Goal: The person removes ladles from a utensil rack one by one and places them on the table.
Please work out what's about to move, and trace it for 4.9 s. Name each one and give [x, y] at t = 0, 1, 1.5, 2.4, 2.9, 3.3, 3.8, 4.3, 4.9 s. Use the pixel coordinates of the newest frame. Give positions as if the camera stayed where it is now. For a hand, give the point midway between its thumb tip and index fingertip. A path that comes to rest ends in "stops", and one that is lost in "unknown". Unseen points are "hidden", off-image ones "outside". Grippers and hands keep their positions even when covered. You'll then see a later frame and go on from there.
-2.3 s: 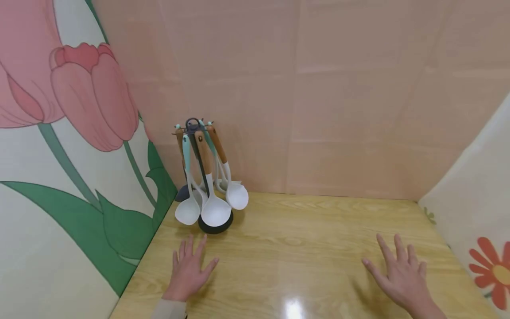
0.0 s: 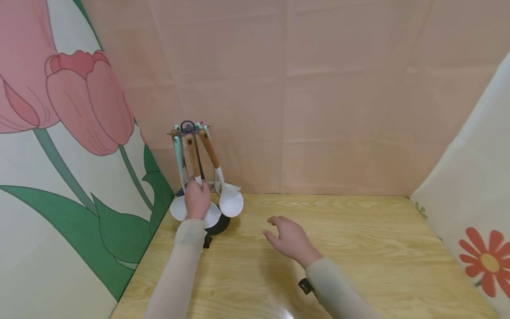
right hand: [275, 227] [236, 197] [230, 189] [227, 189] [227, 193] [226, 196] [224, 196] [224, 195] [230, 197]

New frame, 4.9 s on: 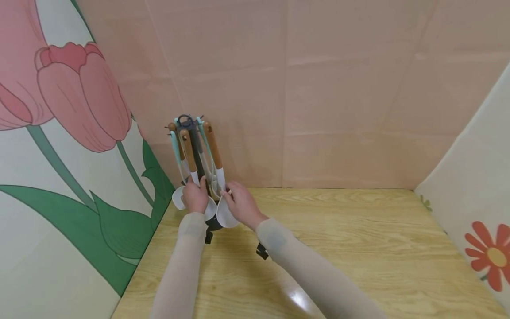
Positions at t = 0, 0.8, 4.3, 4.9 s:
white ladle with wooden handle: [220, 175] [231, 188] [239, 221] [237, 221]
right hand: [231, 192] [239, 203] [249, 226] [248, 226]

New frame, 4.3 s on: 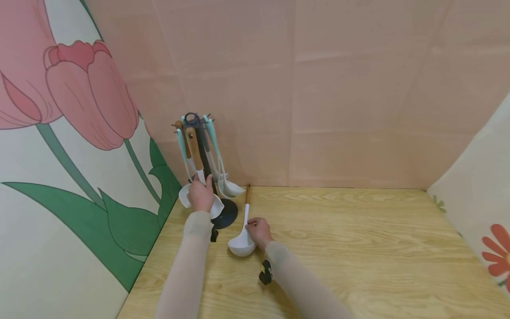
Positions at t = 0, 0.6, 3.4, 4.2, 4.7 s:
white ladle with wooden handle: [201, 175] [200, 175] [188, 167] stops
left hand: [217, 177] [216, 176] [211, 164] stops
right hand: [256, 225] [254, 225] [261, 222] [235, 200] [227, 193]

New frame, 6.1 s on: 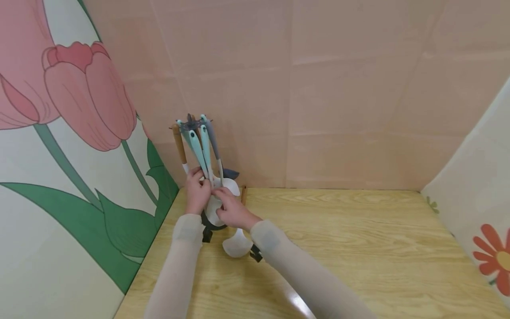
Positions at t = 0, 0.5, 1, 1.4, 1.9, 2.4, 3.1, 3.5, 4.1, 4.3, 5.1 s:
left hand: [218, 177] [213, 179] [209, 171] [213, 170] [215, 170] [215, 169] stops

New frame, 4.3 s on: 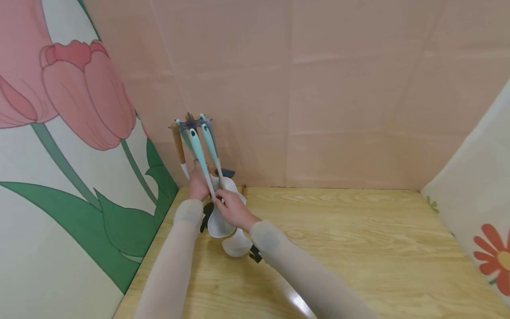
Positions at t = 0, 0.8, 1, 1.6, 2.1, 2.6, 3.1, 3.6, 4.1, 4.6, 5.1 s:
white ladle with teal handle: [209, 182] [210, 183] [209, 183] [215, 184] [225, 183] [243, 184] [258, 192] [264, 203] [265, 212] [264, 217] [262, 218]
right hand: [221, 201] [222, 200] [221, 201] [224, 202] [234, 201] [249, 201] [264, 205] [271, 217] [275, 224] stops

